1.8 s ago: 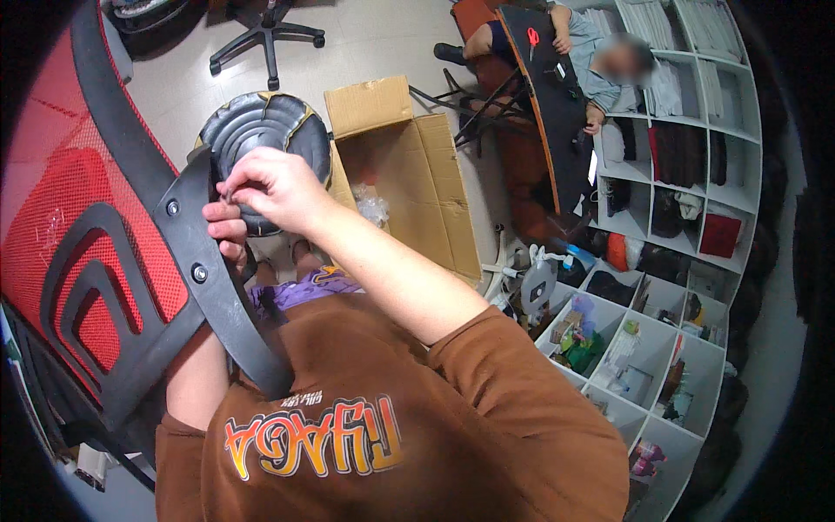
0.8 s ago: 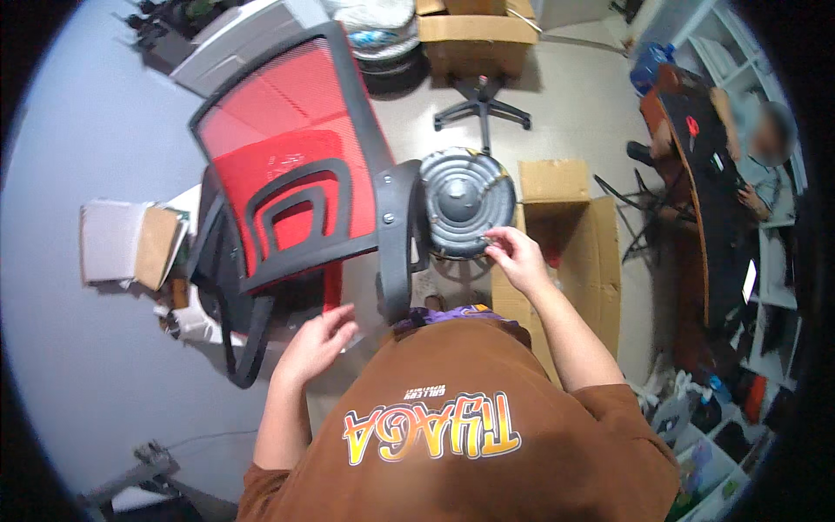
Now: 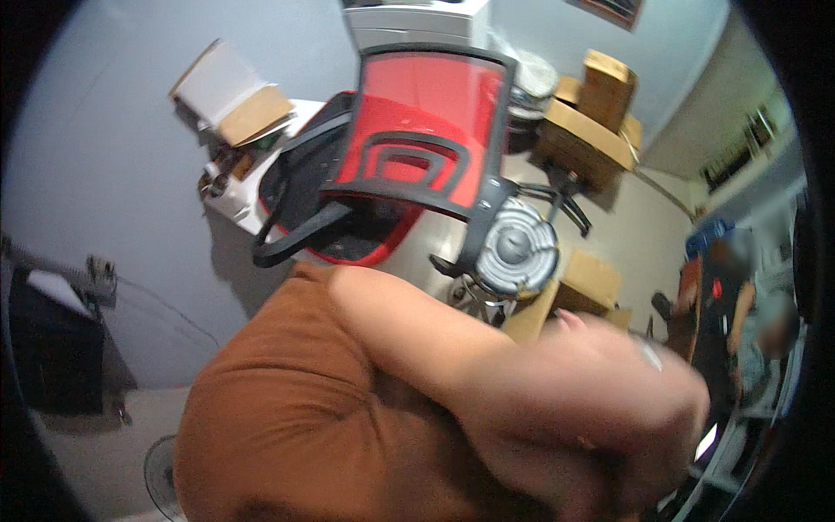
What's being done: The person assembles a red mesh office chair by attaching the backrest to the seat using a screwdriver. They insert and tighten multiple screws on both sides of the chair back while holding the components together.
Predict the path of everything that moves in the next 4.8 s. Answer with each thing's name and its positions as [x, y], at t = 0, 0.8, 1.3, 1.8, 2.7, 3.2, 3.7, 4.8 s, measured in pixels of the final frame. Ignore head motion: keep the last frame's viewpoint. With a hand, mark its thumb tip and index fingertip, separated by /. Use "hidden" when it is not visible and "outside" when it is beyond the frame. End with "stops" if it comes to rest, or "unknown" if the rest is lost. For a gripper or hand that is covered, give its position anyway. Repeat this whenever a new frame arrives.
small metal hex key: [520, 255] [513, 237] [498, 188] [493, 191] [490, 191] [480, 191] hidden [484, 198]
left hand: outside/[616, 493] [226, 383]/[364, 371] [297, 190]/[450, 227] [497, 206]/[528, 213] [448, 240]/[476, 207] [434, 242]/[468, 205] stops
right hand: [551, 318]/[551, 310] [514, 246]/[516, 239] [505, 195]/[502, 188] [498, 191]/[495, 185] [501, 190]/[494, 189] [492, 199]/[489, 193] [479, 196]/[489, 193] [487, 211]/[501, 217]

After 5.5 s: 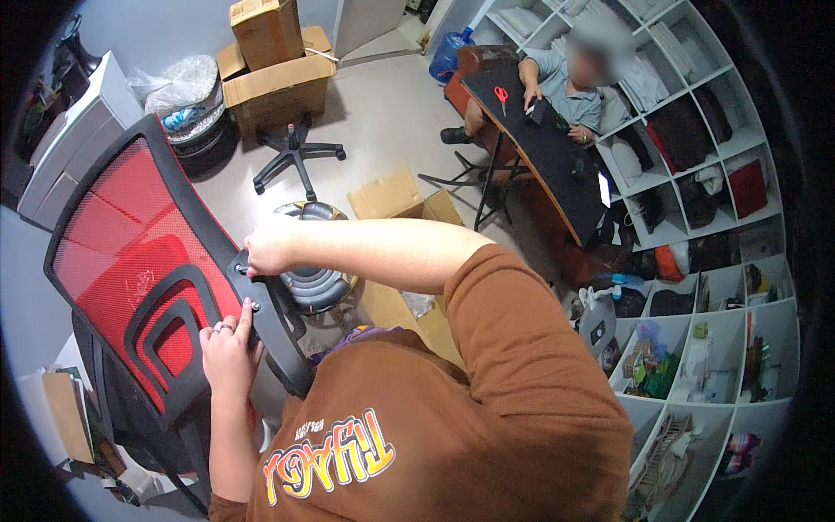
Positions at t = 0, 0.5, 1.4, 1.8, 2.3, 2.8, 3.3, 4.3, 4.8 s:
small metal hex key: [244, 268] [245, 272] hidden hidden [237, 273] [240, 273] hidden hidden [236, 248]
left hand: [255, 347]/[244, 301] [256, 349]/[242, 301] [248, 351]/[244, 307] [252, 347]/[244, 301] [251, 345]/[243, 303] [251, 349]/[242, 305] [247, 345]/[240, 308] [271, 332]/[260, 308] [265, 323]/[263, 306]
right hand: [254, 280]/[268, 263] [247, 283]/[271, 280] [244, 302]/[258, 298] [254, 300]/[259, 279] [254, 297]/[220, 270] [253, 304]/[224, 277] [242, 304]/[224, 274] [221, 261]/[221, 248] [230, 253]/[225, 248]

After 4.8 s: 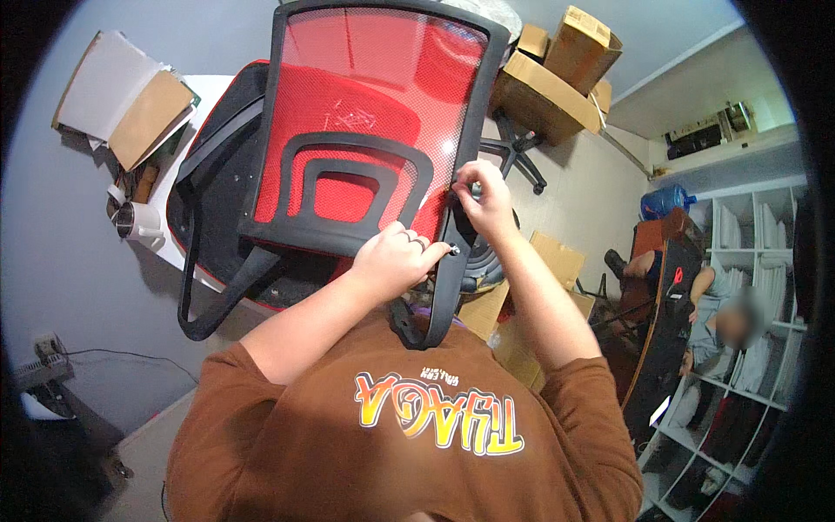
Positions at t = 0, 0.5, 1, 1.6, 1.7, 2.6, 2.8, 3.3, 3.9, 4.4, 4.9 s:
small metal hex key: [467, 189] [470, 205] [475, 206] [470, 212] [472, 213] [478, 214] [477, 218] [476, 222] [472, 218] [476, 210] [472, 218]
left hand: [430, 260]/[443, 248] [428, 262]/[441, 247] [432, 261]/[441, 249] [426, 271]/[438, 248] [426, 272]/[437, 248] [436, 260]/[443, 253] [435, 265]/[442, 258] [434, 268]/[437, 263] [433, 267]/[436, 259] [409, 269]/[425, 247] [419, 268]/[431, 246]
right hand: [457, 186]/[460, 179] [477, 211]/[469, 197] [477, 209]/[482, 196] [469, 215]/[481, 217] [473, 218]/[485, 216] [481, 222]/[501, 215] [482, 228]/[503, 221] [477, 231]/[501, 231] [469, 228]/[488, 241] [478, 218]/[480, 219] outside

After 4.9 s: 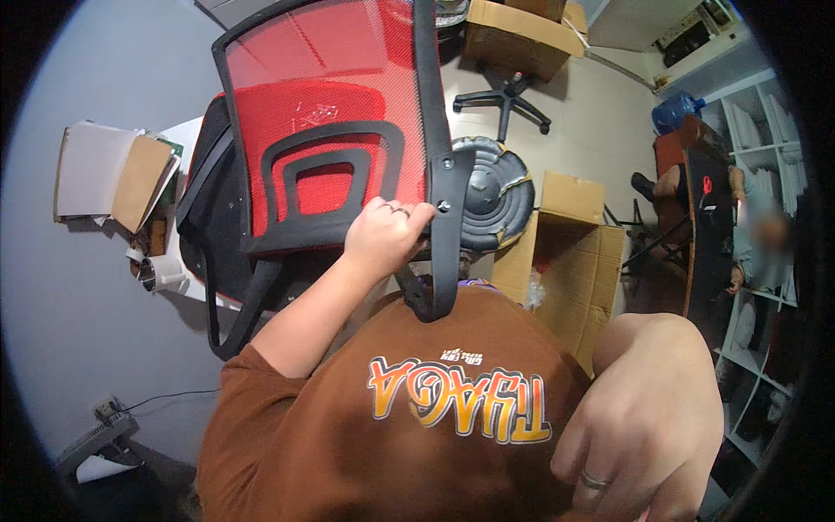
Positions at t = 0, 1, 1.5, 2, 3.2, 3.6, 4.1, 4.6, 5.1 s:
small metal hex key: [454, 173] [450, 194] [451, 205] [450, 201] [444, 207] [432, 215] [433, 172] [456, 203] [443, 201]
left hand: [420, 239]/[422, 214] [417, 241]/[428, 221] [424, 229]/[422, 222] [423, 228]/[419, 220] [422, 240]/[436, 199] [422, 238]/[431, 184] [423, 237]/[428, 177] [419, 244]/[421, 212] [460, 283]/[427, 226]
right hand: outside [457, 196]/[457, 187] [461, 203]/[458, 196] [454, 210]/[459, 204] [463, 229]/[451, 215] [447, 215]/[452, 202] [439, 194]/[440, 180] [453, 205]/[459, 195] [442, 206]/[454, 201]

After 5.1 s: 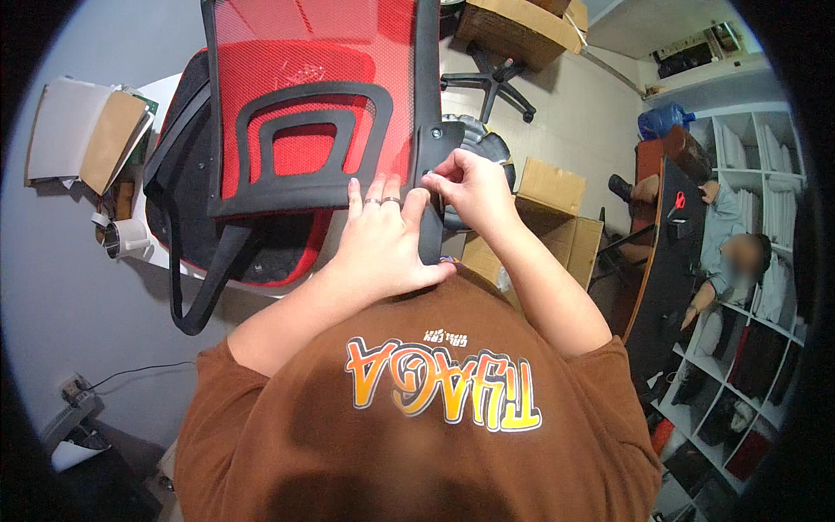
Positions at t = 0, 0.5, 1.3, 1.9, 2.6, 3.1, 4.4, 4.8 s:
small metal hex key: [429, 174] [430, 177] [433, 169] [432, 170] [425, 171] [477, 169] hidden hidden
left hand: [440, 260]/[411, 197] [430, 255]/[412, 192] [342, 167]/[371, 167] [357, 179]/[374, 176] [402, 177]/[444, 194] [392, 188]/[439, 199] [382, 193]/[417, 200] [385, 189]/[421, 191]
right hand: [428, 179]/[442, 175] [423, 179]/[435, 179] [431, 170]/[437, 165] [430, 172]/[429, 163] [424, 182]/[432, 170] [481, 172]/[478, 169] [409, 220]/[397, 243] [413, 222]/[399, 246]

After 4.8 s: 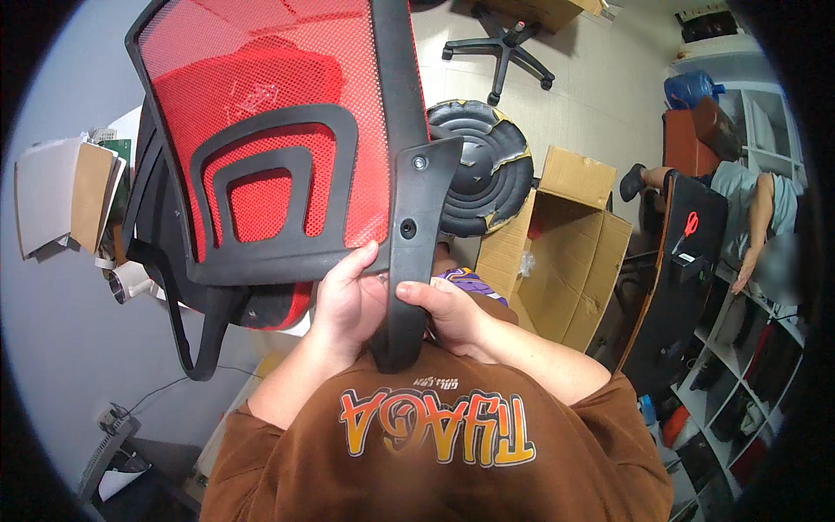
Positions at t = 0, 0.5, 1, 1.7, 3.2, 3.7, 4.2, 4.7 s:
red mesh chair backrest with black armrests: [274, 128] [279, 100] [274, 89] [259, 110] [264, 95] [264, 88] [260, 88] [258, 86]
small metal hex key: hidden hidden hidden [448, 196] hidden hidden [396, 190] [361, 186]
silver screw: [407, 228] [407, 228] [407, 228] [407, 228] hidden hidden [397, 204] hidden
left hand: [364, 240]/[409, 233] [352, 234]/[376, 229] [362, 200]/[417, 223] [392, 206]/[448, 229] [351, 187]/[407, 206] [369, 183]/[419, 202] [376, 185]/[419, 209] [378, 187]/[420, 208]
right hand: [398, 280]/[386, 301] [379, 275]/[369, 302] [465, 255]/[469, 245] [466, 215]/[453, 194] [392, 209]/[399, 201] [397, 200]/[401, 192] [404, 214]/[409, 198] [393, 205]/[403, 189]

